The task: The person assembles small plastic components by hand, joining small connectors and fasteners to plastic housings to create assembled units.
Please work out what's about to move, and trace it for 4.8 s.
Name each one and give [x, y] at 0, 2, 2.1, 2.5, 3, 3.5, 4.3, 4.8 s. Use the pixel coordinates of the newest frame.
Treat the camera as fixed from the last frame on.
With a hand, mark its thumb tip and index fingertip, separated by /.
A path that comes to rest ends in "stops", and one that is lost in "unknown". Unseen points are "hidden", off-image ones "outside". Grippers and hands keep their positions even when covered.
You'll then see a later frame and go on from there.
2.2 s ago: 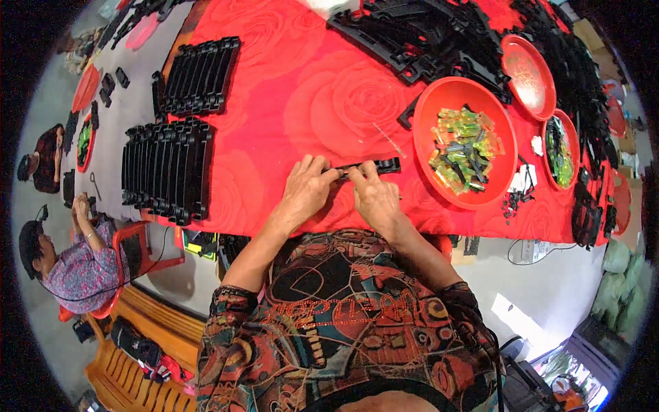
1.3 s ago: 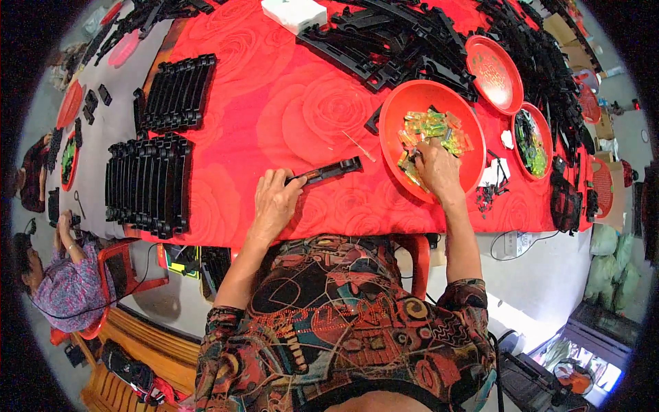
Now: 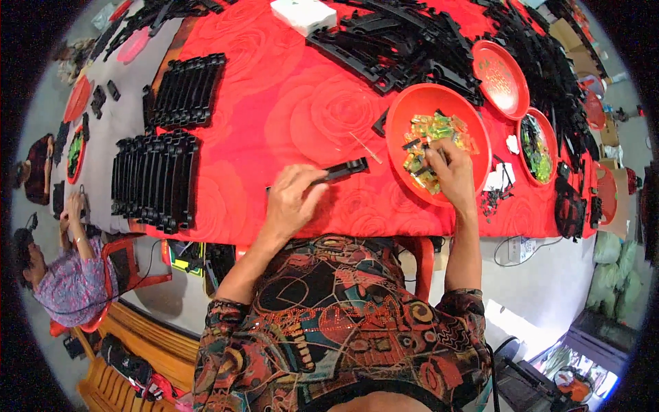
short metal pressing tool: [443, 156] [352, 170] [352, 170] [348, 170] [355, 171] [349, 173] [343, 174] [342, 174]
small black plastic clip: [423, 169] [326, 177] [326, 177] [325, 176] [324, 177] [323, 177] hidden hidden
left hand: [323, 187]/[322, 173] [305, 194]/[306, 181] [305, 195]/[307, 182] [307, 195]/[307, 182] [306, 194]/[307, 182] [307, 195]/[308, 181] [302, 194]/[311, 182] [306, 191]/[316, 178]
right hand: [429, 152]/[431, 153] [334, 170]/[342, 173] stops

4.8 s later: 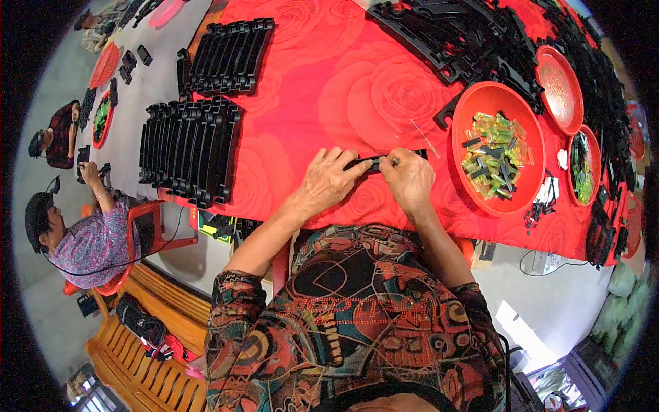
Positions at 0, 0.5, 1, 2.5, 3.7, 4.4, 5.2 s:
short metal pressing tool: [393, 162] [413, 174] hidden hidden hidden hidden hidden
right hand: [384, 158]/[393, 160] [442, 145]/[419, 138] [425, 138]/[410, 130] [425, 129]/[413, 125] [416, 125]/[405, 127] [403, 173]/[409, 158] [394, 184]/[402, 176]

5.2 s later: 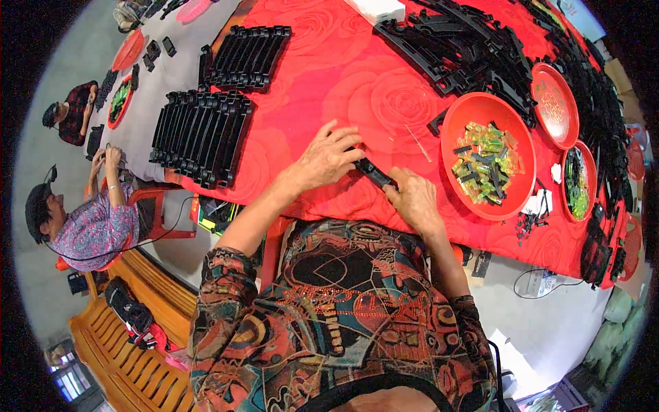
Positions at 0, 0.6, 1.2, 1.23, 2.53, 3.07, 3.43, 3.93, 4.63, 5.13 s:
left hand: [350, 165]/[360, 154] [355, 179]/[359, 172] [354, 178]/[356, 173] [354, 177]/[355, 173] [364, 181]/[357, 174] [377, 171]/[372, 160] stops
right hand: [388, 186]/[395, 179] [388, 179]/[388, 169] [384, 178]/[383, 171] [383, 177]/[382, 170] [394, 168]/[388, 165] [395, 166]/[388, 163] [434, 145]/[425, 137] [410, 141]/[400, 133] [401, 147]/[391, 143] [447, 146]/[444, 135]

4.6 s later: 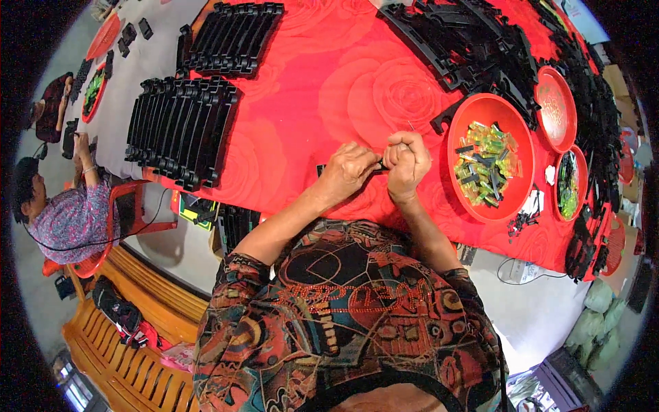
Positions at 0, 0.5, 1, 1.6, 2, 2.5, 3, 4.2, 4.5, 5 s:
short metal pressing tool: hidden [427, 175] hidden hidden hidden hidden [433, 185] [423, 190] [396, 172] [386, 175]
left hand: [377, 168]/[375, 160] [377, 162]/[372, 154] [374, 160]/[370, 149] [376, 161]/[370, 153] [377, 163]/[369, 154] [375, 160]/[368, 152] [355, 147]/[358, 138] [351, 179]/[352, 164] [348, 180]/[358, 169] [348, 179]/[357, 170]
right hand: [404, 146]/[394, 140] [455, 150]/[454, 139] [437, 150]/[433, 141] [426, 132]/[420, 127] [420, 132]/[413, 127] [414, 134]/[406, 131] [460, 167]/[457, 158] [463, 171]/[457, 164] [432, 149]/[425, 141] [415, 149]/[408, 142]

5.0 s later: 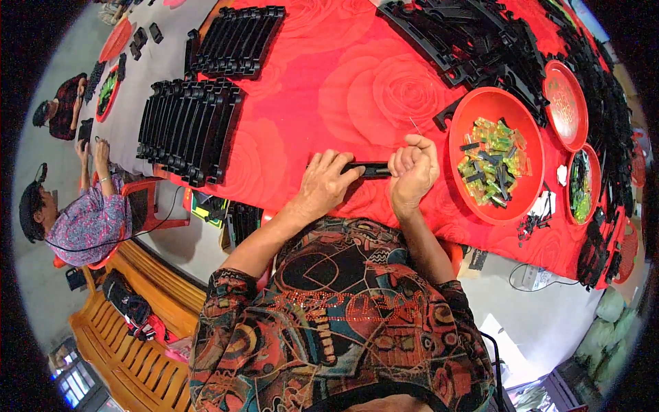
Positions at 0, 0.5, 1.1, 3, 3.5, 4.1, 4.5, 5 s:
long black plastic housing: [364, 170] [363, 172] [362, 171] [192, 56] [196, 58] [207, 35] [202, 41] [202, 41]
short metal pressing tool: [387, 173] [386, 173] hidden [370, 185] [374, 182] [361, 178] [365, 185] [363, 184]
left hand: [350, 178]/[359, 168] [351, 180]/[359, 171] [358, 181]/[361, 172] [201, 48]/[192, 51] [201, 45]/[198, 46] [223, 17]/[217, 13] [390, 71]/[393, 65] [417, 61]/[434, 51]
right hand: [417, 147]/[409, 139] [418, 148]/[410, 143] [411, 143]/[406, 144] [361, 176]/[355, 173] [363, 173]/[357, 171] [353, 172]/[348, 167] [359, 180]/[355, 174] [357, 179]/[353, 173]

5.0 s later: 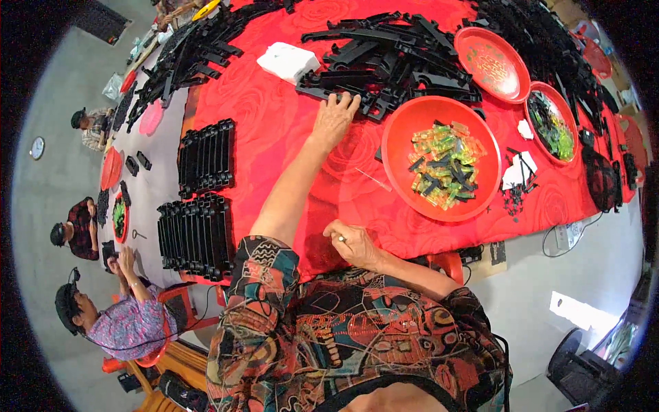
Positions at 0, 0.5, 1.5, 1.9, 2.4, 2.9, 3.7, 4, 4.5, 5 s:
long black plastic housing: [335, 100] [328, 108] [329, 205] [343, 207] [342, 207] [342, 207] [342, 206] [342, 213] [337, 216] [345, 213]
thin small screwdriver: [374, 179] [374, 179] [374, 179] [374, 179] [374, 179] [343, 139] stops
short metal pressing tool: [341, 238] [339, 240] [394, 216] [398, 226] [470, 205] [441, 163] hidden hidden [371, 204] [362, 212]
small green and black insert: hidden hidden hidden hidden hidden hidden hidden [413, 139] [349, 211] [343, 214]
left hand: [346, 114]/[355, 97] [341, 117]/[345, 109] [344, 213]/[331, 194] [346, 212]/[345, 199] [360, 174]/[366, 167] [336, 141]/[329, 133] [326, 226]/[316, 206] [324, 233]/[318, 216] [336, 234]/[327, 223] [334, 234]/[331, 221]
right hand: [334, 236]/[330, 233] [334, 239]/[329, 235] [384, 210]/[382, 205] [387, 221]/[383, 217] [458, 192]/[451, 189] [436, 162]/[438, 156] [415, 154]/[416, 145] [416, 148]/[419, 141] [354, 200]/[356, 198] [350, 208]/[353, 208]

